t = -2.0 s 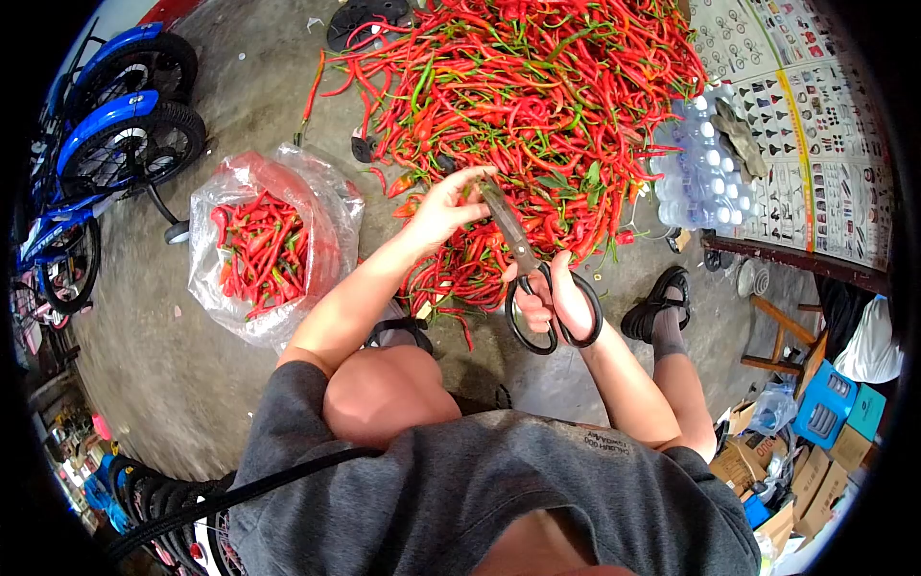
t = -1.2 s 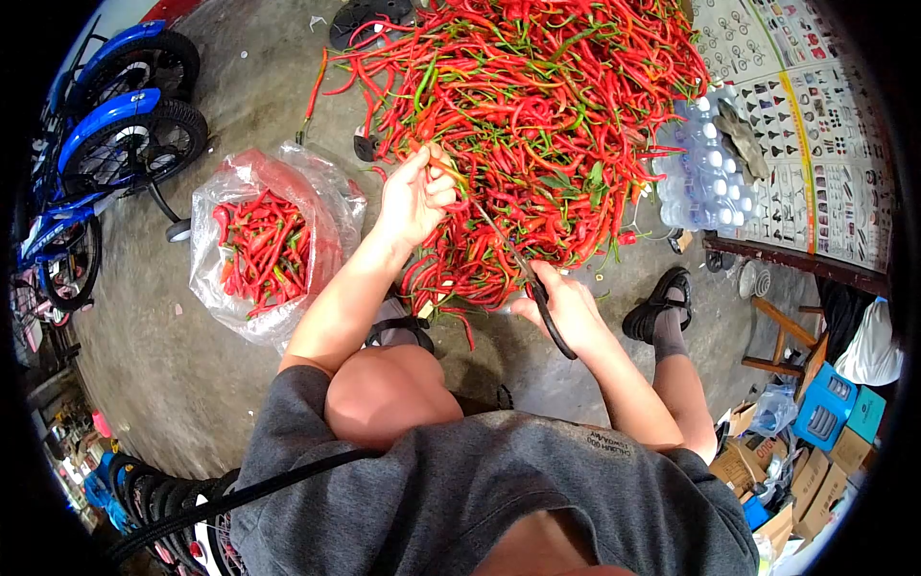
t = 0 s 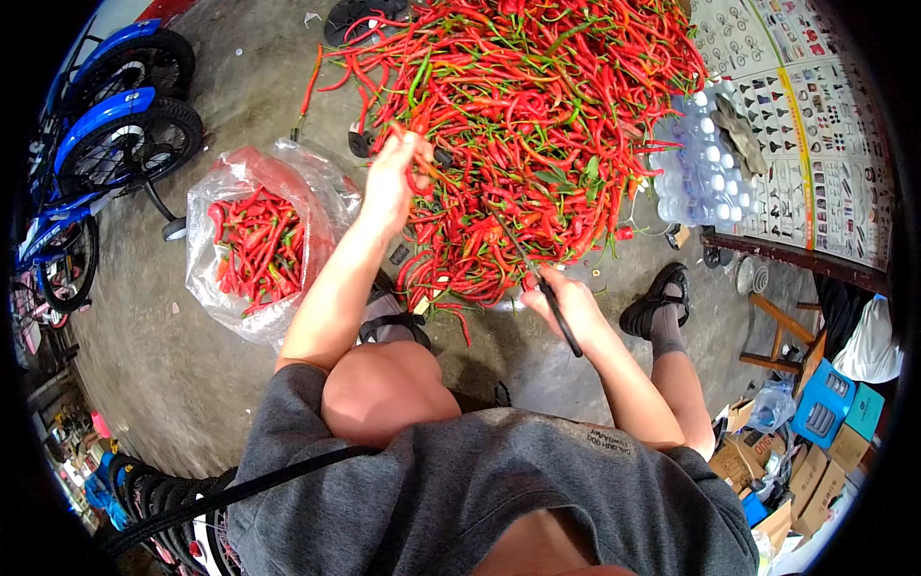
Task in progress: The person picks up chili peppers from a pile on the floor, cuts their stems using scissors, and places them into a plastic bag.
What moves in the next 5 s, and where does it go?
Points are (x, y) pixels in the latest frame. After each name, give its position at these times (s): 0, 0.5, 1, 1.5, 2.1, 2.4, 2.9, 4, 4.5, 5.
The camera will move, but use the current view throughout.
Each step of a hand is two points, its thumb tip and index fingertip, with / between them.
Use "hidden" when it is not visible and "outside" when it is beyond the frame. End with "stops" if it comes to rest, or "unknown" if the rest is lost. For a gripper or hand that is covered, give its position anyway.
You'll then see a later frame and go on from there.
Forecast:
large black-handled scissors: (535, 276) (531, 253) (526, 271) (539, 251) (531, 236) (530, 245) (518, 259) (532, 269) (539, 257) (544, 256)
small handful of red chilies: (414, 164) (418, 160) (470, 213) (446, 195) (454, 195) (447, 196) (455, 198) (484, 197) (470, 190) (464, 206)
left hand: (409, 134)/(420, 146) (419, 151)/(425, 160) (496, 220)/(498, 206) (460, 197)/(459, 186) (470, 200)/(466, 186) (471, 202)/(463, 196) (481, 208)/(475, 207) (502, 212)/(513, 183) (478, 196)/(470, 196) (474, 216)/(462, 208)
right hand: (519, 297)/(540, 289) (551, 231)/(518, 268) (561, 254)/(511, 296) (565, 229)/(523, 265) (549, 208)/(518, 249) (521, 243)/(524, 257) (510, 264)/(517, 264) (584, 251)/(511, 291) (519, 287)/(546, 251) (524, 277)/(548, 270)

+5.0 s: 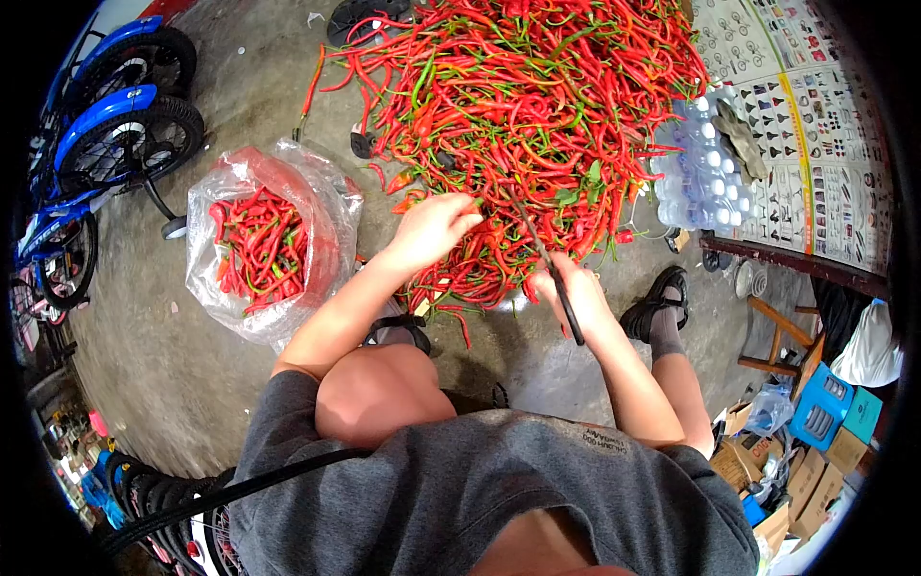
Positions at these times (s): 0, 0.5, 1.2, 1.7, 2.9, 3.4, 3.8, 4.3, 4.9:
large black-handled scissors: (545, 259) (535, 233) (534, 260) (532, 261) (538, 255) (548, 267) (554, 273) (543, 273) (526, 272)
small handful of red chilies: (466, 209) (426, 196) (455, 202) (446, 204) (467, 213) (401, 215) hidden hidden hidden
small bunch of red and orange chilies: hidden hidden hidden hidden hidden hidden hidden (480, 215) (488, 240)
left hand: (476, 218)/(465, 210) (441, 200)/(422, 209) (471, 214)/(461, 200) (460, 190)/(460, 197) (487, 217)/(485, 212) (406, 224)/(409, 203) (359, 214)/(354, 188) (476, 224)/(471, 216) (499, 253)/(499, 252)
right hand: (526, 280)/(549, 273) (511, 248)/(555, 230) (511, 289)/(547, 256) (506, 281)/(539, 274) (514, 280)/(544, 243) (523, 281)/(548, 261) (537, 285)/(553, 271) (525, 298)/(554, 277) (505, 299)/(540, 275)

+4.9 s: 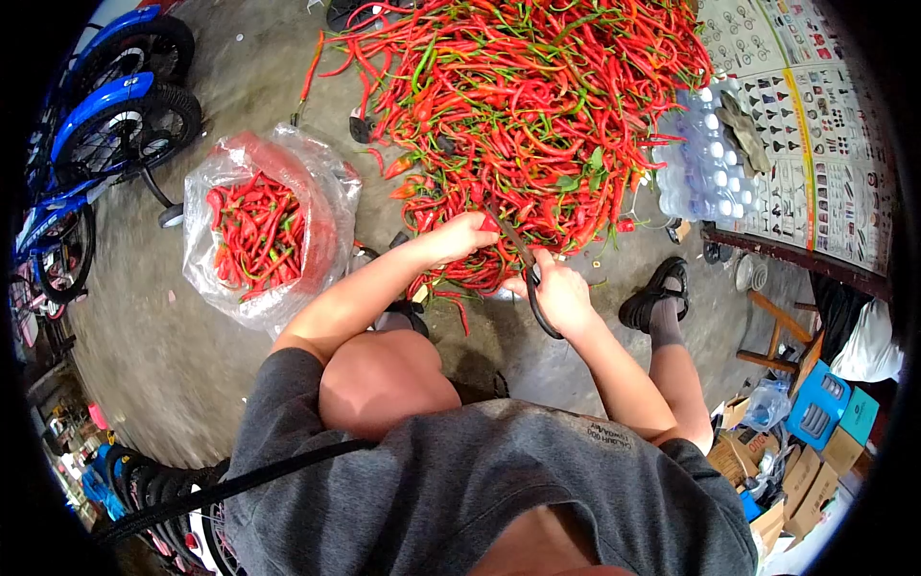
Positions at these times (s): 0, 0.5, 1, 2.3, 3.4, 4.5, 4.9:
large black-handled scissors: (527, 258) (545, 265) (528, 261) (549, 255) (528, 253) (517, 259) (536, 258)
small bunch of red and orange chilies: (488, 225) (447, 195) (463, 203) (451, 180) (452, 179) (424, 182) (223, 215)
left hand: (499, 238)/(499, 237) (454, 204)/(435, 199) (481, 202)/(476, 205) (448, 181)/(455, 173) (473, 192)/(476, 180) (423, 169)/(435, 167) (235, 219)/(213, 202)
right hand: (505, 285)/(540, 261) (526, 279)/(551, 262) (507, 281)/(536, 263) (532, 273)/(553, 256) (505, 278)/(538, 259) (557, 242)/(499, 279) (569, 246)/(519, 275)

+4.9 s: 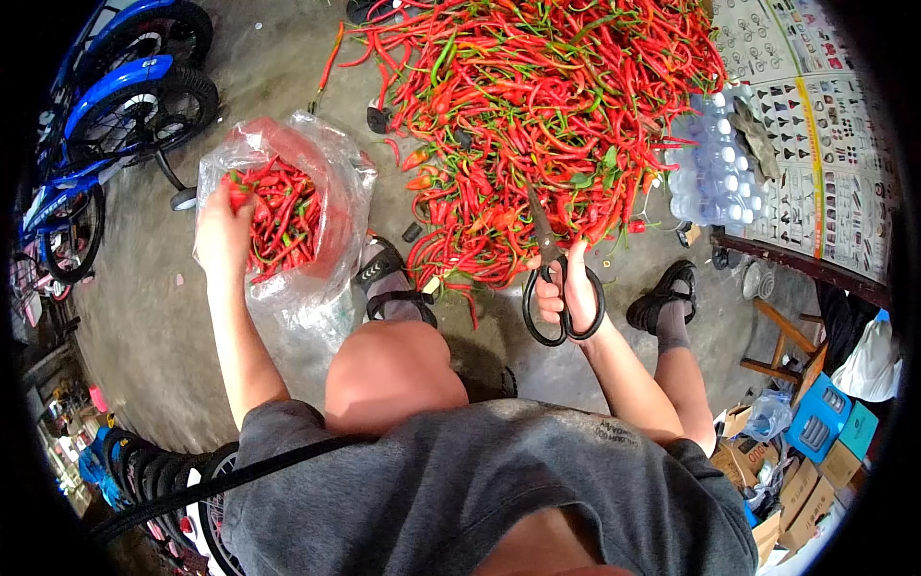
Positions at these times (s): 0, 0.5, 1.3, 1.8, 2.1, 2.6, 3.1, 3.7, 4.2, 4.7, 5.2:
large black-handled scissors: (550, 251) (538, 333) (524, 256) (600, 182) (593, 267) (657, 282) (691, 265) (721, 283) (714, 311) (687, 285) (708, 290)
tangled clump of red chilies: hidden (476, 245) (508, 200) (553, 123) (538, 141) hidden hidden hidden hidden hidden hidden
bunch of long red and green chilies: hidden hidden hidden hidden hidden (522, 109) (555, 82) (595, 92) (653, 138) (650, 151) (595, 112)
left hand: (251, 201)/(230, 183) (441, 260)/(436, 224) (508, 203)/(483, 174) (532, 104)/(511, 67) (481, 145)/(479, 131) (557, 131)/(501, 79) (566, 112)/(572, 81) (645, 121)/(625, 91) (690, 180)/(677, 128) (672, 198)/(662, 165) (626, 144)/(614, 116)
right hand: (583, 240)/(532, 267) (553, 306)/(524, 344) (564, 229)/(506, 262) (646, 162)/(580, 192) (614, 261)/(575, 274) (664, 292)/(635, 281) (701, 276)/(665, 262) (732, 306)/(694, 267) (672, 369)/(706, 291) (645, 342)/(710, 281) (669, 334)/(714, 279)

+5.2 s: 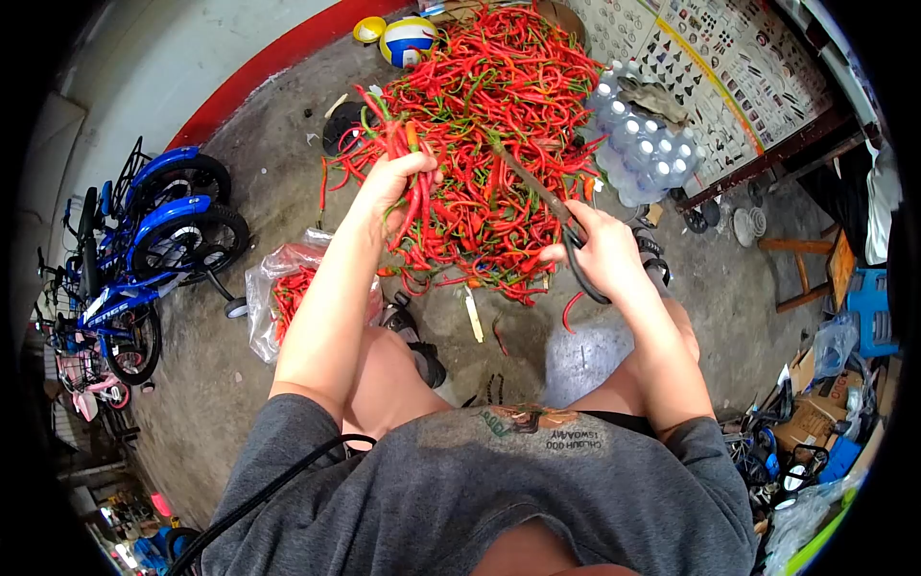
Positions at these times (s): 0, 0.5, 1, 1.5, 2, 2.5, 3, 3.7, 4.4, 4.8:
large black-handled scissors: (561, 213) (558, 226) (558, 226) (566, 215) (562, 229) (554, 230) (563, 223) (536, 247) (549, 244) (555, 244)
bunch of long red and green chilies: (409, 156) (444, 158) (450, 156) (458, 161) (464, 172) (460, 175) (460, 168) (423, 156) (467, 178) (470, 174)
left hand: (433, 160)/(428, 151) (479, 173)/(475, 163) (480, 185)/(475, 172) (478, 194)/(472, 182) (479, 207)/(483, 179) (453, 207)/(453, 184) (468, 200)/(465, 185) (397, 121)/(421, 125) (465, 139)/(488, 157) (471, 142)/(493, 160)
right hand: (543, 256)/(569, 206) (544, 252)/(547, 224) (540, 257)/(558, 236) (546, 256)/(569, 211) (541, 264)/(564, 232) (537, 276)/(564, 227) (543, 263)/(566, 233) (579, 281)/(527, 266) (548, 277)/(545, 254) (550, 278)/(556, 257)

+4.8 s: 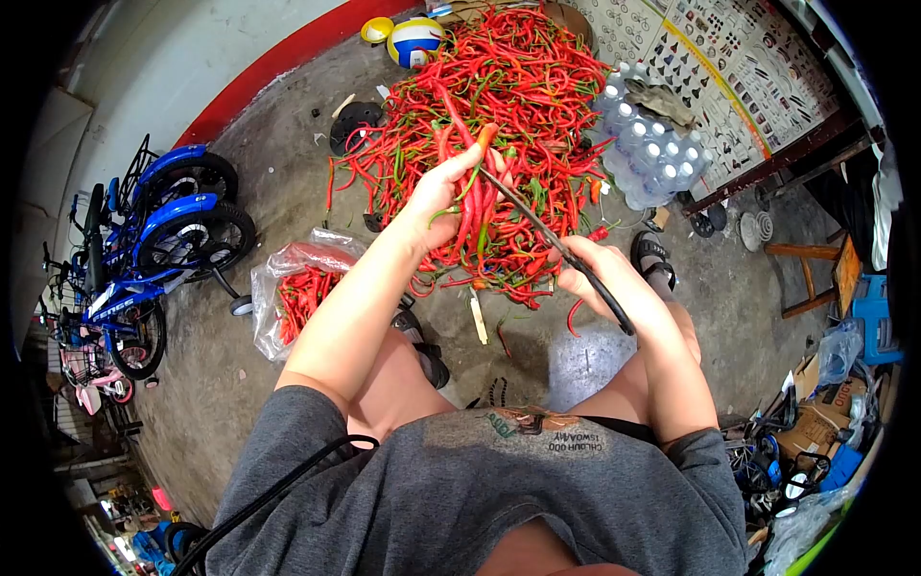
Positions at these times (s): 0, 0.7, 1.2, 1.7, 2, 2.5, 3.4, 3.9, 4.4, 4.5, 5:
large black-handled scissors: (558, 246) (555, 253) (560, 254) (555, 262) (537, 273) (539, 272) (534, 274) (530, 275) (551, 267) (547, 267) (541, 267)
bunch of long red and green chilies: (473, 176) (463, 179) (460, 181) (453, 172) (452, 157) (449, 156) (411, 153) (427, 169) (401, 160) (404, 160) (432, 174)
left hand: (474, 143)/(497, 162) (470, 145)/(486, 158) (478, 150)/(488, 158) (469, 142)/(475, 145) (469, 133)/(468, 133) (461, 131)/(466, 137) (371, 117)/(392, 123) (385, 134)/(401, 138) (356, 132)/(375, 134) (361, 131)/(382, 135) (392, 140)/(413, 148)
right hand: (552, 281)/(559, 259) (563, 290)/(555, 269) (550, 303)/(564, 259) (556, 307)/(551, 275) (577, 280)/(526, 293) (580, 272)/(527, 294) (541, 289)/(522, 289) (535, 283)/(518, 293) (535, 310)/(553, 266) (529, 316)/(550, 262) (521, 308)/(536, 259)

